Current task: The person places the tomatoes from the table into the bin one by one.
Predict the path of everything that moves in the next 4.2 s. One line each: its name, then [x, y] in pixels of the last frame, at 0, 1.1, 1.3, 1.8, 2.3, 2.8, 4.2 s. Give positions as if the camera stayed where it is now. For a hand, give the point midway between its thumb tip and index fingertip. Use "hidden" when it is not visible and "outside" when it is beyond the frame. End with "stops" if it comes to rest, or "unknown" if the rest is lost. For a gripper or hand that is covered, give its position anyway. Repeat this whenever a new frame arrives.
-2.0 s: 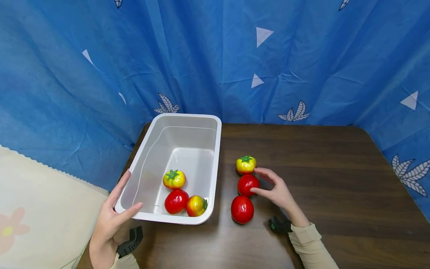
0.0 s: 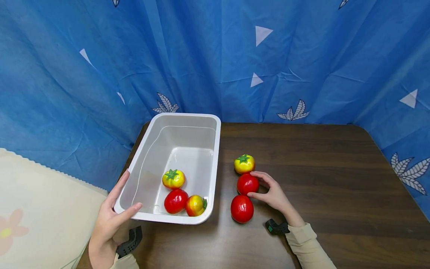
red tomato with yellow top: [248, 185] [249, 181] [250, 180] [248, 173] [244, 169] [239, 163] [205, 172]
right hand: [250, 186] [253, 182] [253, 180] [252, 174] [248, 168] [244, 161] [208, 171]

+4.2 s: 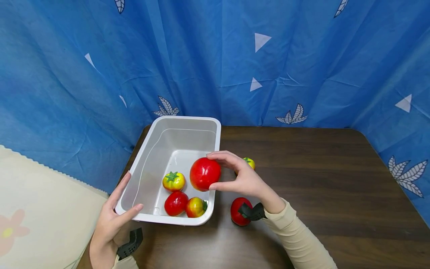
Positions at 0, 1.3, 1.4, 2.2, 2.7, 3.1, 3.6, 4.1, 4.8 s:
red tomato with yellow top: [205, 174] [179, 160] stops
right hand: [208, 173] [216, 171] [220, 170] [242, 162] [250, 161] [252, 161] [248, 162] stops

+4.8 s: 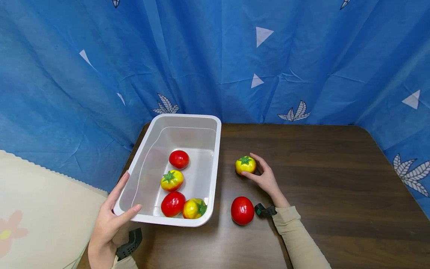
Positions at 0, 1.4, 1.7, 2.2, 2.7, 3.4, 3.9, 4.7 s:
yellow tomato with green stem: [246, 166] [246, 166] [246, 166] [246, 163] [245, 159] [233, 157] [218, 163] [199, 186]
right hand: [247, 164] [248, 165] [248, 165] [248, 163] [248, 159] [235, 156] [219, 162] [200, 185]

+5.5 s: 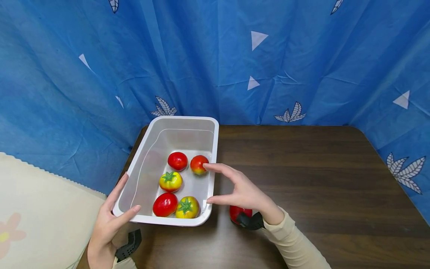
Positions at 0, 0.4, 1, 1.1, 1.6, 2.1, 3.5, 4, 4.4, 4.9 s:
red tomato: [239, 213] [239, 213] [239, 213] [239, 213] [239, 213] [239, 213] [239, 213] [241, 212] [241, 213] [240, 204]
right hand: [205, 184] [213, 182] [224, 180] [226, 181] [232, 184] [238, 190] [237, 202] [238, 206] [238, 207] [239, 199]

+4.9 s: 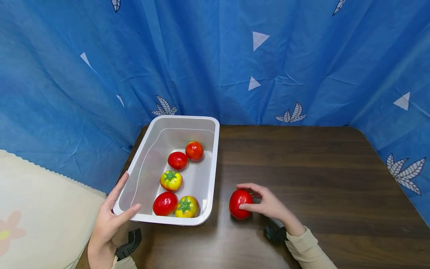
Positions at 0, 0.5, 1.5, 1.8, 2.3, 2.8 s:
red tomato: [241, 204] [243, 196] [230, 173] [220, 172] [204, 176] [198, 181]
right hand: [239, 199] [241, 191] [229, 166] [219, 164] [202, 169] [194, 175]

